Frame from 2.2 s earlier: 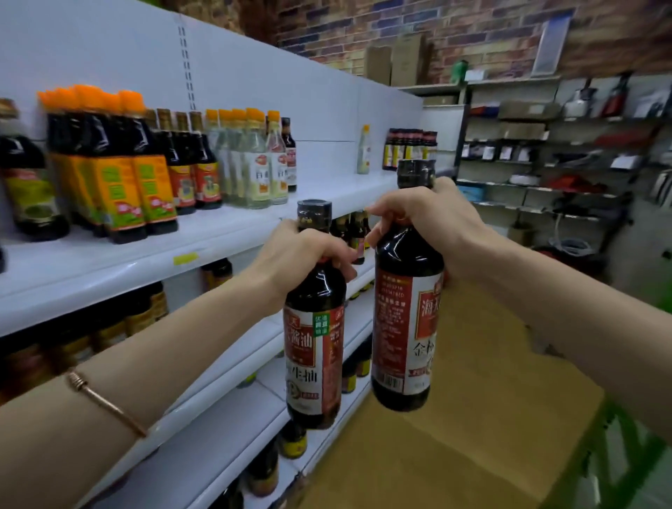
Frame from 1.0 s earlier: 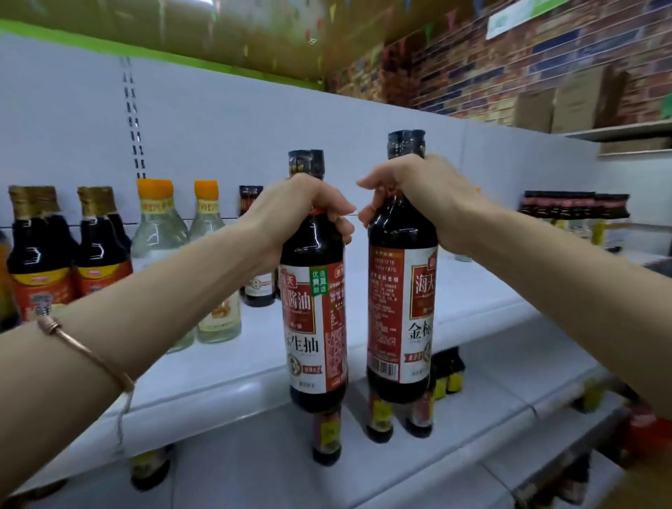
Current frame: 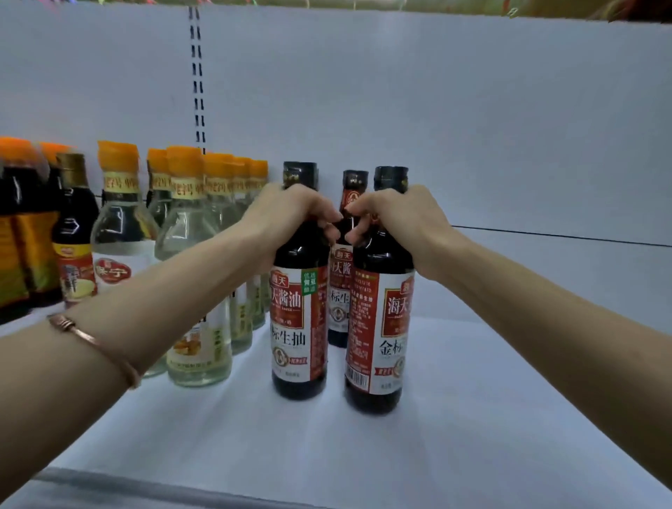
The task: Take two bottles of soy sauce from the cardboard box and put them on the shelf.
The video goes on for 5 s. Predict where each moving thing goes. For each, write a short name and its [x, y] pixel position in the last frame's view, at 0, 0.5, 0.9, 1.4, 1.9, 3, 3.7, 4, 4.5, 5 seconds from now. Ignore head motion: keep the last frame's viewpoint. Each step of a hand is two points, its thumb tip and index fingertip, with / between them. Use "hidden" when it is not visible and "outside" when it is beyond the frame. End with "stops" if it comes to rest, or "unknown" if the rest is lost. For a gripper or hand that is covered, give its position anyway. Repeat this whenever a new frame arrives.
dark soy sauce bottle with red and white label: [300, 292] [304, 283] [305, 283] [283, 274] [291, 271] [290, 270] [276, 301] [276, 301] hidden hidden
dark soy sauce bottle with red and white label: [381, 299] [378, 281] [378, 286] [360, 281] [347, 279] [347, 280] [386, 344] hidden hidden hidden
left hand: [337, 222]/[335, 229] [339, 217]/[330, 226] [336, 349]/[321, 290] [310, 329]/[283, 290] [312, 323]/[286, 287] [314, 322]/[287, 300] outside unknown
right hand: [351, 209]/[352, 232] [352, 215]/[353, 228] [351, 315]/[380, 234] [326, 355]/[362, 299] [321, 360]/[350, 312] [312, 368]/[341, 317] outside/[102, 478] unknown

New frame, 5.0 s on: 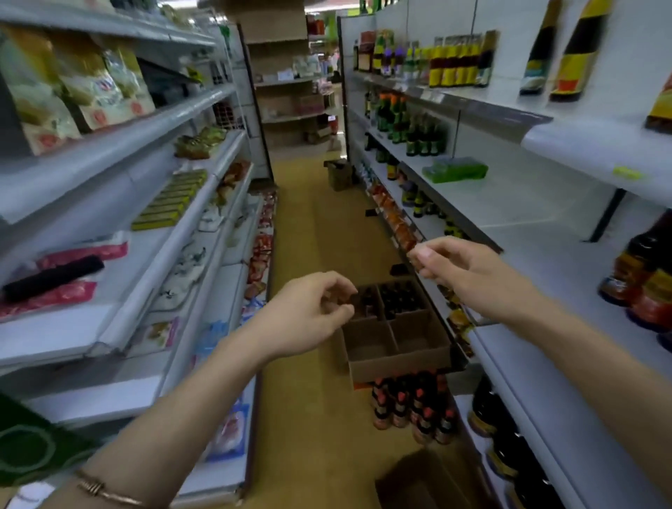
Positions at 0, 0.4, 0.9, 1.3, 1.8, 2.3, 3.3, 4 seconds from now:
dark soy sauce bottle with red and white label: [369, 303] [369, 303] [369, 303] [369, 303] [369, 303] [369, 303] [367, 299] [376, 235]
dark soy sauce bottle with red and white label: hidden hidden hidden hidden hidden [383, 280] [388, 300] [396, 230]
left hand: [355, 302]/[360, 289] [339, 256]/[341, 247] [333, 219]/[336, 215] [355, 211]/[359, 208] [365, 247]/[373, 243] [363, 291]/[368, 284] [374, 298]/[372, 295] [385, 227]/[381, 231]
right hand: [421, 243]/[403, 252] [392, 226]/[389, 232] [364, 198]/[364, 203] [376, 197]/[377, 201] [379, 232]/[387, 231] [379, 279]/[386, 278] [384, 299]/[387, 298] [400, 221]/[399, 227]

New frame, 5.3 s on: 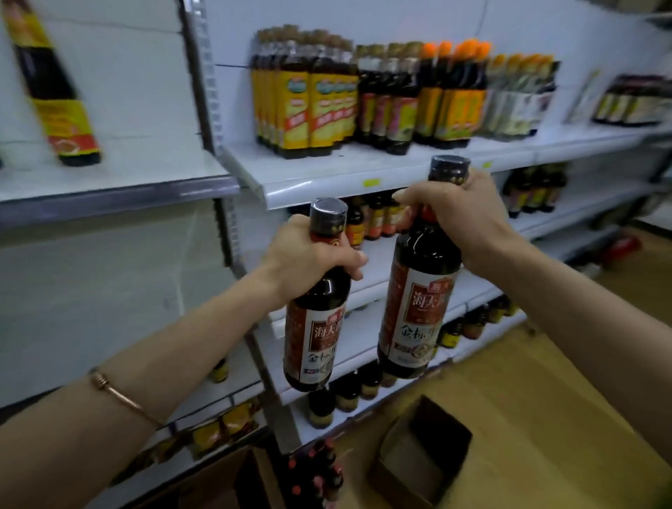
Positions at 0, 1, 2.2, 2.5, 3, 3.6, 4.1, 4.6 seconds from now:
dark soy sauce bottle with red and white label: [318, 306] [661, 197] outside [645, 105] [595, 99] [566, 102] [566, 100] [542, 100]
dark soy sauce bottle with red and white label: [422, 278] outside outside [667, 101] [598, 97] [564, 105] [562, 103] [540, 102]
left hand: [365, 257]/[356, 266] outside outside [659, 81]/[661, 82] [598, 78]/[603, 80] [567, 81]/[564, 80] [562, 123]/[553, 114] [535, 118]/[523, 111]
right hand: [394, 192]/[405, 214] outside outside outside [605, 65]/[609, 66] [569, 74]/[570, 80] [560, 123]/[554, 110] [543, 118]/[529, 110]

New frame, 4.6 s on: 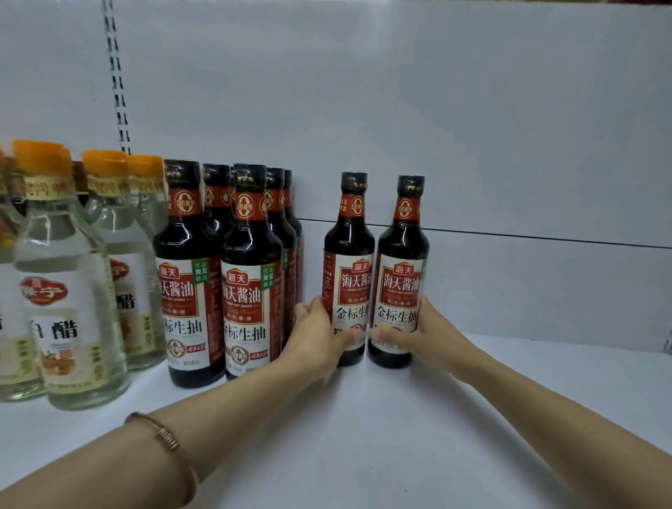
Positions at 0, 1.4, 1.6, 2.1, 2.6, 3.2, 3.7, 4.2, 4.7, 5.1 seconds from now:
dark soy sauce bottle with red and white label: [349, 275] [331, 257] [331, 256] [333, 257] [337, 257] [241, 311] hidden hidden hidden hidden
dark soy sauce bottle with red and white label: [399, 278] [373, 264] [373, 264] [372, 262] [374, 262] [374, 262] hidden hidden hidden hidden
left hand: [359, 325]/[337, 295] [333, 311]/[306, 272] [333, 315]/[306, 272] [334, 309]/[305, 272] [340, 308]/[314, 280] [97, 487]/[124, 444] unknown
right hand: [363, 337]/[380, 295] [363, 328]/[374, 300] [364, 328]/[374, 299] [362, 330]/[372, 302] [370, 328]/[378, 303] [79, 467]/[137, 387] unknown

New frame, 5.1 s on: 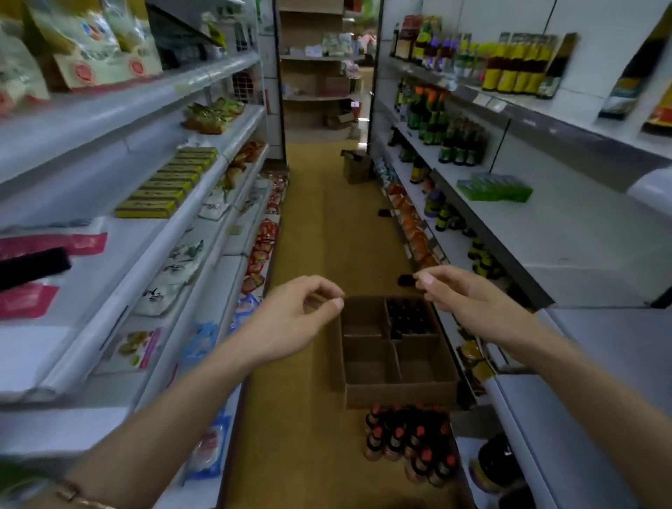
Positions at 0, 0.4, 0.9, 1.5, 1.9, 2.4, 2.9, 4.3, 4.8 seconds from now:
dark soy sauce bottle with red and white label: hidden hidden hidden hidden hidden [396, 294] [396, 294] [395, 300] [412, 272]
dark soy sauce bottle with red and white label: hidden hidden hidden hidden hidden hidden [402, 312] [397, 323] [412, 295]
left hand: [344, 296]/[349, 292] [338, 242]/[342, 233] [380, 178]/[384, 173] [423, 202]/[429, 206] [419, 243]/[425, 248] [402, 272]/[409, 278] [388, 300]/[398, 307] [390, 315]/[391, 313] [416, 289]/[409, 292]
right hand: [418, 268]/[405, 268] [386, 232]/[389, 231] [398, 164]/[401, 170] [430, 198]/[438, 206] [427, 241]/[433, 251] [407, 277]/[412, 286] [395, 299]/[404, 305] [395, 323]/[401, 326] [416, 298]/[417, 296]

